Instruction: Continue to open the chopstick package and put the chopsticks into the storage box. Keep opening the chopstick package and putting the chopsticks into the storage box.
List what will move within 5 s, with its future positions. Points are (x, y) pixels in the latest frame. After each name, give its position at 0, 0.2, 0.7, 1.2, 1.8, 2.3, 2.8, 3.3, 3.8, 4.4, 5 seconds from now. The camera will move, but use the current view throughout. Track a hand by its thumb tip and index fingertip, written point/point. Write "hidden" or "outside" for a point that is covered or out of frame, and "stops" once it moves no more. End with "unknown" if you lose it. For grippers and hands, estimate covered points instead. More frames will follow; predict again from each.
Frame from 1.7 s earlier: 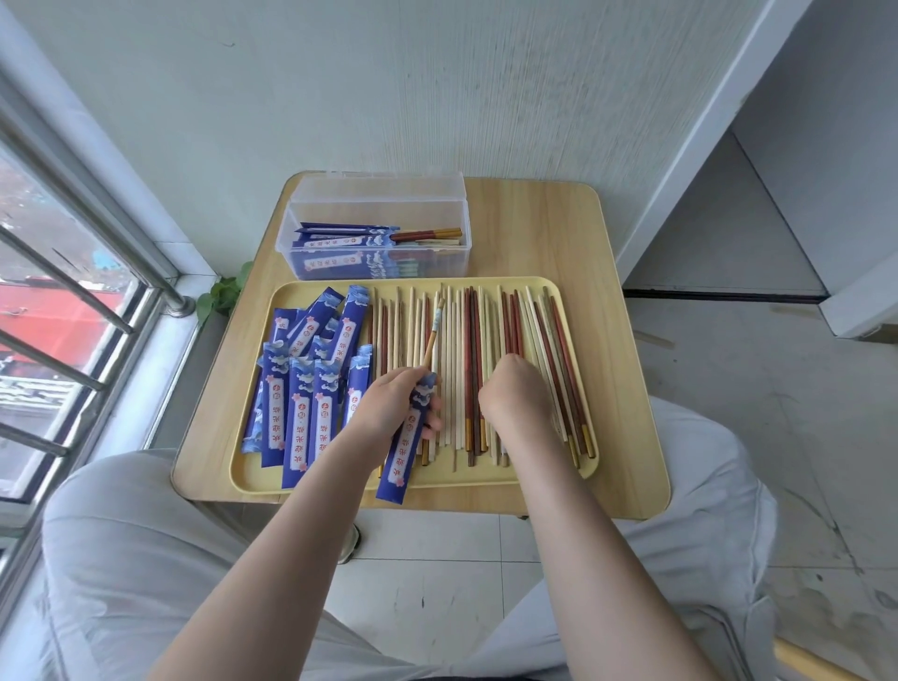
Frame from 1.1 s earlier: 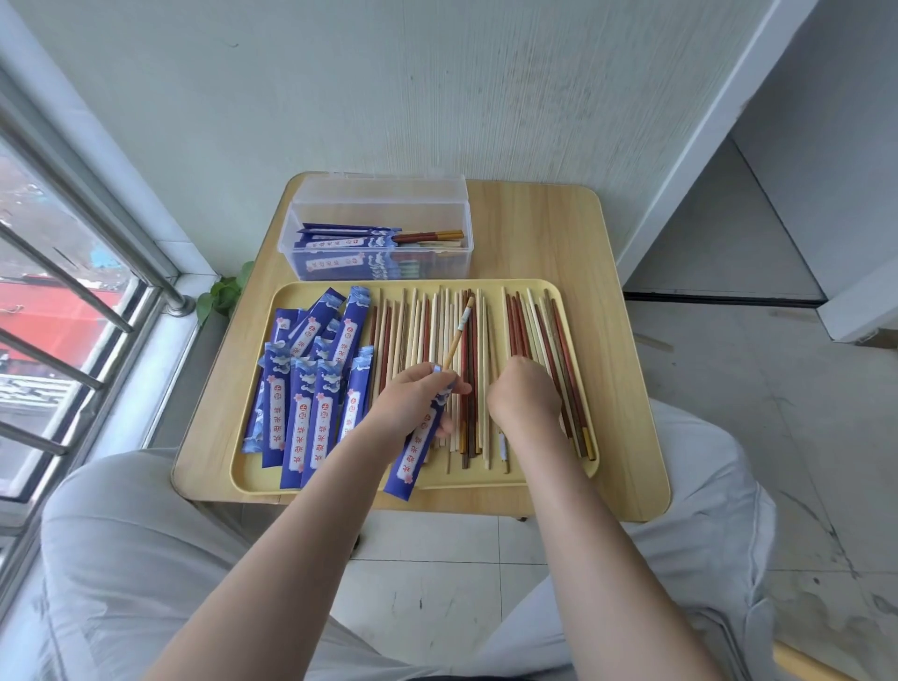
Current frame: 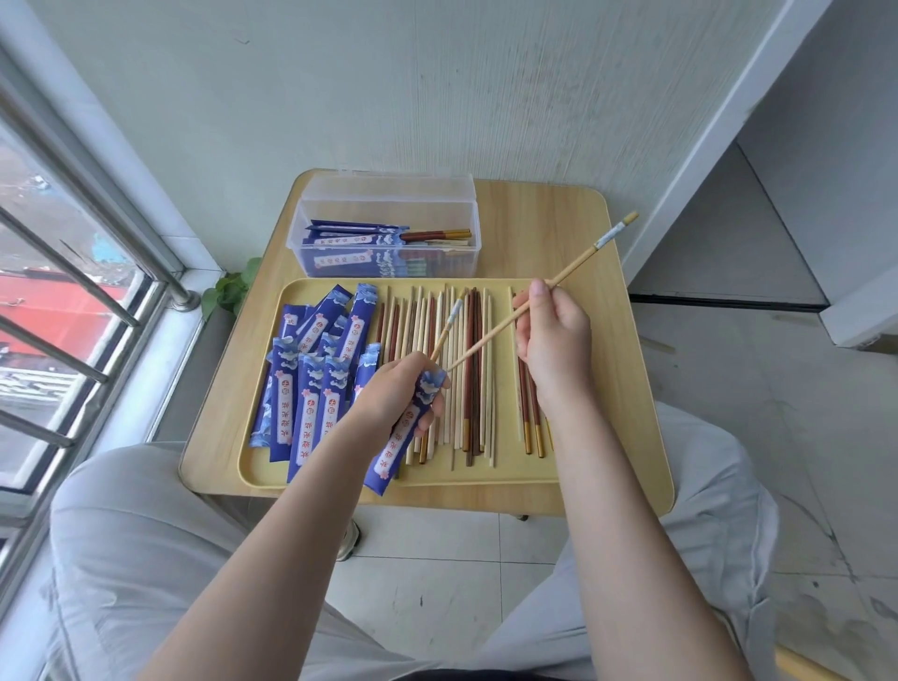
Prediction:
blue paper chopstick sleeve: (404, 433) (410, 435) (415, 436) (404, 408) (335, 209) (353, 222) stops
wooden chopstick with blue-white band: (431, 362) (447, 370) (450, 372) (447, 348) (420, 219) (404, 229) (403, 226) (403, 226) (403, 226) (403, 226) hidden
wooden chopstick with blue-white band: (540, 292) (520, 307) (460, 371) (453, 349) (422, 224) (406, 232) (405, 229) (405, 229) (405, 229) (405, 229) hidden
blue paper chopstick sleeve: (365, 376) (365, 376) (365, 376) (365, 376) (365, 376) (365, 376) (365, 376) (348, 422) (378, 381) (417, 375) (419, 376)
red-brown chopstick with gold end: hidden hidden hidden hidden (461, 339) (461, 339) (461, 339) (461, 339) (461, 339) (461, 339) (473, 359)
left hand: (430, 370)/(445, 391) (443, 372)/(458, 397) (449, 373)/(464, 397) (446, 350)/(462, 372) (413, 203)/(418, 201) (390, 231)/(374, 215) (367, 239)/(366, 264) (368, 351)/(364, 351) (387, 323)/(390, 322) (427, 354)/(433, 370) (430, 366)/(434, 379)
right hand: (537, 283)/(514, 308) (518, 300)/(500, 319) (498, 310)/(492, 349) (510, 274)/(502, 280) (486, 217)/(471, 220) (465, 215)/(471, 212) (439, 267)/(443, 281) (433, 345)/(435, 361) (396, 357)/(399, 380) (466, 372)/(472, 372) (476, 368)/(485, 367)

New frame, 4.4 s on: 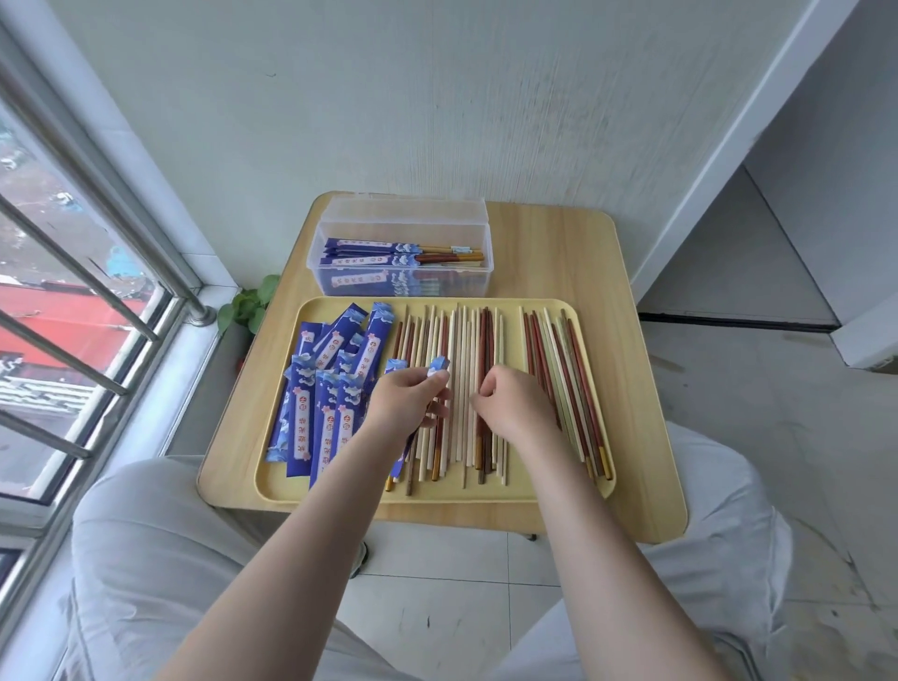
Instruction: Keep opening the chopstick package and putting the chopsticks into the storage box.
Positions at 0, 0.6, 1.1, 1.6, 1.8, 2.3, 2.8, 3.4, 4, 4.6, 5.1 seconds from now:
blue paper chopstick sleeve: (434, 393) (434, 394) (416, 414) (426, 374) (448, 375) (419, 442) (428, 452) (421, 448) (420, 457) stops
red-brown chopstick with gold end: (490, 365) (487, 378) (524, 304) (565, 319) (519, 328) (436, 370) (437, 378) (437, 373) (439, 385) (438, 373) (460, 387)
red-brown chopstick with gold end: hidden hidden (493, 392) (493, 392) (493, 392) (493, 392) (490, 381) (495, 386) (498, 389) (542, 287) (547, 319)
left hand: (441, 372)/(446, 388) (444, 384)/(446, 397) (452, 385)/(455, 387) (445, 380)/(449, 361) (465, 382)/(467, 365) (448, 387)/(442, 398) (444, 381)/(450, 403) (425, 372)/(443, 394) (429, 380)/(442, 394) (433, 370)/(450, 380) (460, 382)/(470, 403)
right hand: (478, 390)/(484, 391) (488, 386)/(497, 385) (526, 295)/(515, 295) (584, 298)/(555, 319) (527, 311)/(520, 320) (502, 382)/(502, 400) (510, 406)/(511, 376) (510, 408)/(507, 413) (498, 410)/(509, 421) (534, 283)/(518, 285) (574, 281)/(553, 302)

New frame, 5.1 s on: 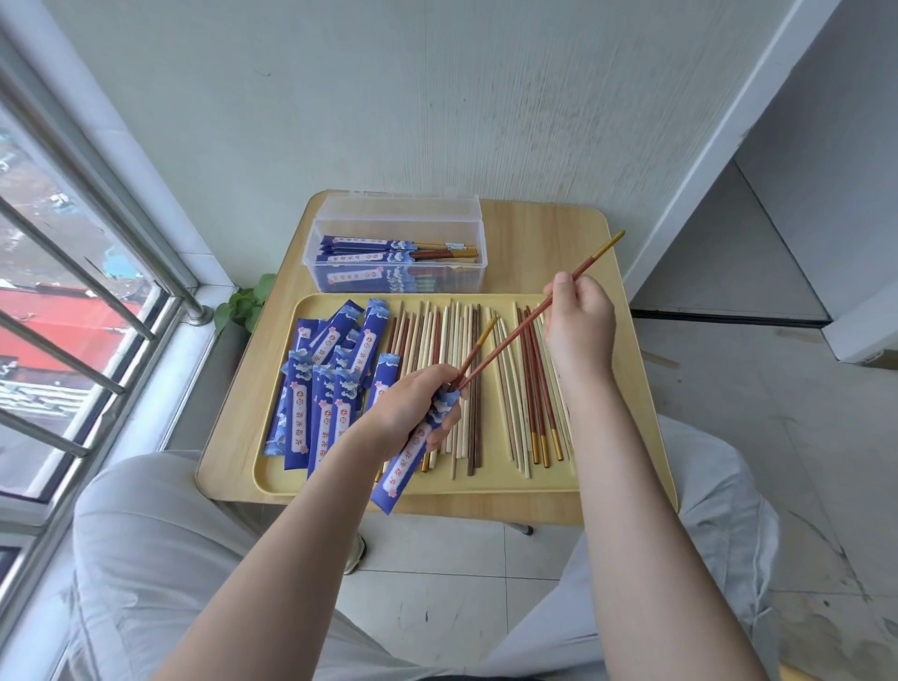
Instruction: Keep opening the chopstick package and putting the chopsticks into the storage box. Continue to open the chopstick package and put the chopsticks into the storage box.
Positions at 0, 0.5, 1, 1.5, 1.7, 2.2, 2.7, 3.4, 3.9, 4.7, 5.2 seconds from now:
blue paper chopstick sleeve: (414, 449) (418, 438) (399, 396) (403, 226) (388, 237) (369, 243) stops
red-brown chopstick with gold end: (455, 379) (457, 364) (440, 328) (443, 227) (427, 233) (413, 249) stops
red-brown chopstick with gold end: (539, 312) (465, 359) (443, 328) (444, 229) (428, 235) (414, 252) stops
blue paper chopstick sleeve: (383, 385) (383, 385) (383, 385) (383, 385) (383, 385) (383, 385) (383, 385) (384, 395) (420, 333) (401, 407) (402, 405)
left hand: (455, 374)/(465, 395) (463, 358)/(469, 377) (444, 312)/(454, 337) (403, 225)/(401, 201) (403, 250)/(390, 224) (401, 264)/(385, 244) (400, 269)/(392, 275) (397, 355)/(384, 333) (392, 335)/(372, 316) (431, 388)/(420, 392) (428, 380)/(420, 389)
right hand: (565, 275)/(545, 296) (475, 333)/(470, 351) (475, 271)/(463, 260) (507, 221)/(507, 219) (489, 223)/(488, 222) (477, 239)/(464, 240) (465, 279)/(462, 278) (450, 360)/(456, 367) (456, 340)/(451, 345) (469, 372)/(466, 379) (487, 388)/(494, 378)

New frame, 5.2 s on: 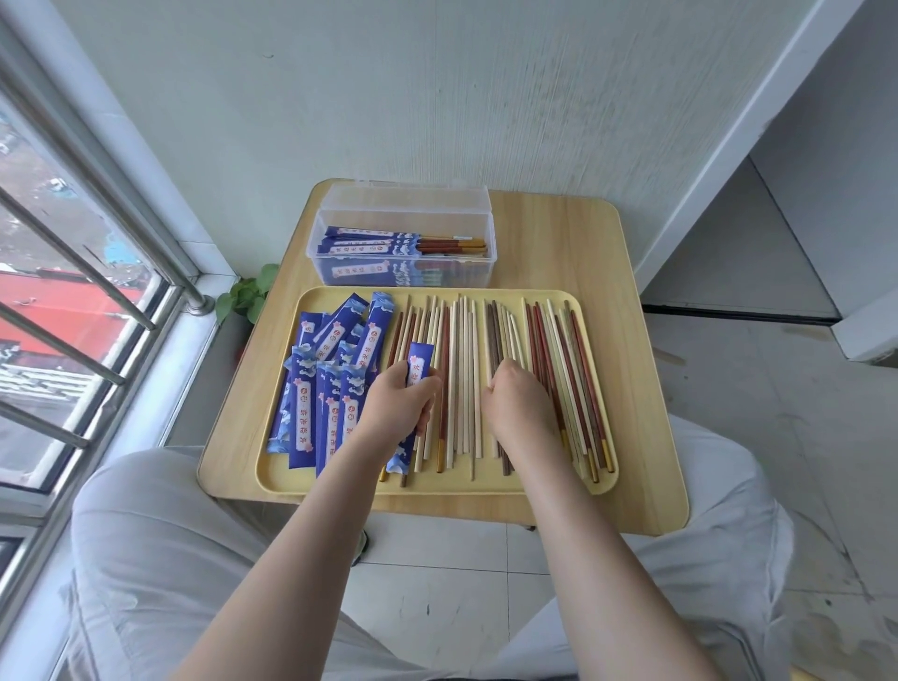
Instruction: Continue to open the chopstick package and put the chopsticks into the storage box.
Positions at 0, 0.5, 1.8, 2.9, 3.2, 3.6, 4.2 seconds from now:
blue paper chopstick sleeve: (410, 406) (408, 392) (378, 350) (426, 351) (462, 385) (438, 426) (430, 437)
pale bamboo chopstick: (477, 379) (488, 373) (532, 345) (495, 338) (515, 349) (473, 360) (467, 378)
left hand: (434, 379)/(427, 387) (402, 358)/(432, 359) (353, 338)/(368, 339) (430, 357)/(431, 353) (423, 351)/(453, 386) (463, 376)/(475, 412) (456, 384)/(473, 414)
right hand: (495, 386)/(502, 376) (484, 371)/(486, 364) (554, 341)/(535, 340) (502, 330)/(496, 333) (523, 337)/(513, 338) (465, 353)/(459, 360) (481, 357)/(507, 308)

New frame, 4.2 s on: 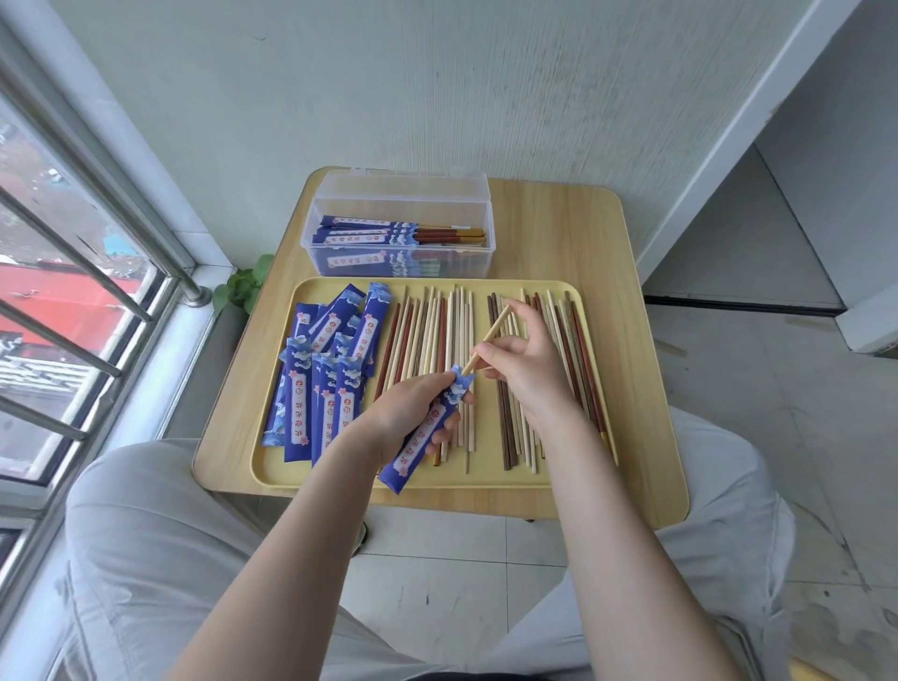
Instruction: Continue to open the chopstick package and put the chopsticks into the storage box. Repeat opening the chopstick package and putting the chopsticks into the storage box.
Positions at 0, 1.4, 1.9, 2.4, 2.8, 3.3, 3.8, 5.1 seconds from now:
blue paper chopstick sleeve: (427, 430) (395, 424) (393, 423) (396, 422) (396, 421) (394, 426) (442, 425) (427, 425)
pale bamboo chopstick: (464, 371) (408, 359) (401, 355) (410, 354) (407, 355) (411, 355) (470, 360) (448, 355)
left hand: (453, 376)/(470, 407) (409, 363)/(421, 386) (408, 366)/(421, 386) (414, 361)/(424, 382) (413, 362)/(423, 383) (415, 366)/(423, 385) (471, 368)/(477, 389) (448, 365)/(458, 384)
right hand: (478, 349)/(505, 299) (453, 392)/(468, 402) (494, 392)/(503, 407) (461, 388)/(455, 389) (467, 390)/(475, 389) (462, 384)/(468, 397) (493, 382)/(497, 388) (483, 393)/(497, 377)

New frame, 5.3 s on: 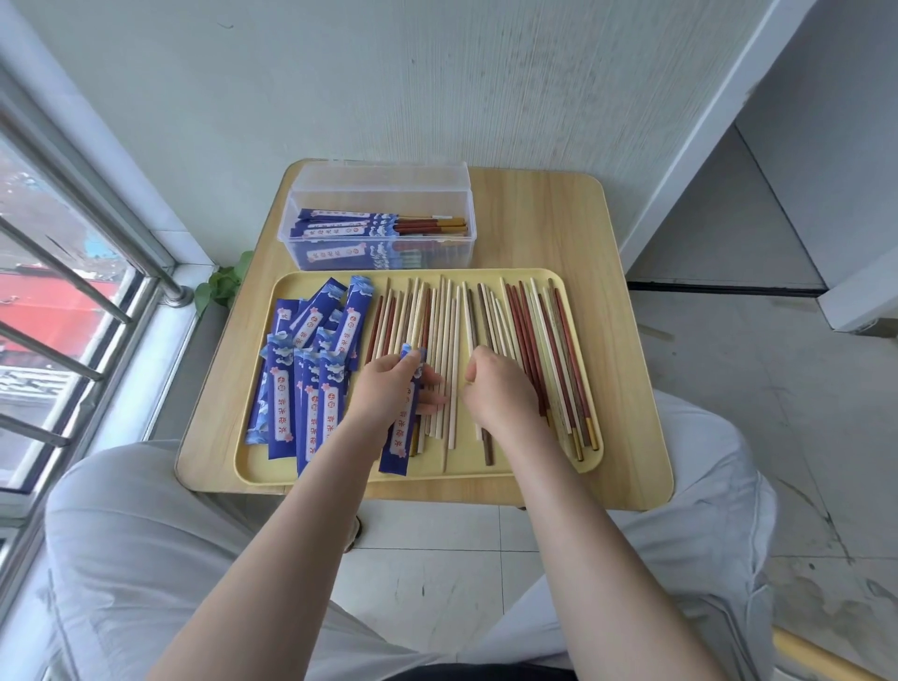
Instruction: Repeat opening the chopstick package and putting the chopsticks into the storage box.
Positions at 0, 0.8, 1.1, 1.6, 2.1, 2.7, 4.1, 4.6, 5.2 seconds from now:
blue paper chopstick sleeve: (401, 413) (371, 406) (368, 404) (371, 400) (381, 405) (373, 404) (377, 422) (381, 419) (388, 411)
pale bamboo chopstick: (414, 344) (373, 339) (371, 339) (374, 337) (379, 340) (371, 340) (413, 361) (419, 360) (422, 342)
pale bamboo chopstick: hidden hidden hidden hidden (430, 370) (433, 369) (513, 289) (483, 306) (429, 343)
left hand: (418, 352)/(430, 372) (376, 338)/(386, 356) (372, 341)/(388, 356) (377, 339)/(390, 352) (384, 342)/(402, 358) (376, 341)/(395, 357) (406, 366)/(415, 385) (413, 362)/(424, 386) (420, 351)/(428, 376)
right hand: (473, 381)/(474, 365) (478, 377)/(482, 371) (420, 382)/(417, 363) (434, 372)/(435, 365) (433, 385)/(433, 372) (431, 394)/(438, 374) (549, 256)/(524, 273) (511, 274)/(490, 293) (432, 333)/(423, 340)

